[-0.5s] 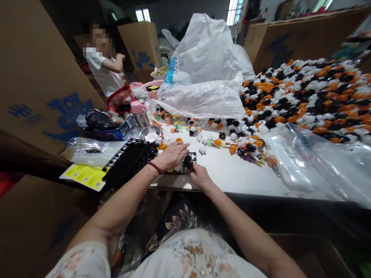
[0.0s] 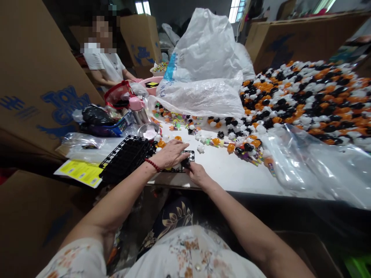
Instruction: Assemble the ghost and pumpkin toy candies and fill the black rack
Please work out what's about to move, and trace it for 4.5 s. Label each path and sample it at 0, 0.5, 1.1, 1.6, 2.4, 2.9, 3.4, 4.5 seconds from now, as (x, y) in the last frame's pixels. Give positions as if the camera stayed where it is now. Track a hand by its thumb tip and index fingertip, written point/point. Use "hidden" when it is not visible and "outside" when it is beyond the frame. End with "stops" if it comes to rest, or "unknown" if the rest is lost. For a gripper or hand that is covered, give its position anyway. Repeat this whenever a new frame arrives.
black toy candy with purple collar: (249, 148) (249, 148) (250, 147) (197, 151) hidden hidden hidden hidden
black toy candy with white collar: (239, 152) (239, 152) (239, 152) (239, 152) (239, 152) (237, 163) (211, 152) (208, 144)
right hand: (186, 170)/(184, 170) (182, 169)/(182, 168) (250, 160)/(248, 160) (189, 160)/(189, 161) (208, 165)/(202, 158) (237, 170)/(234, 170) (210, 162)/(208, 161) (199, 158)/(197, 157)

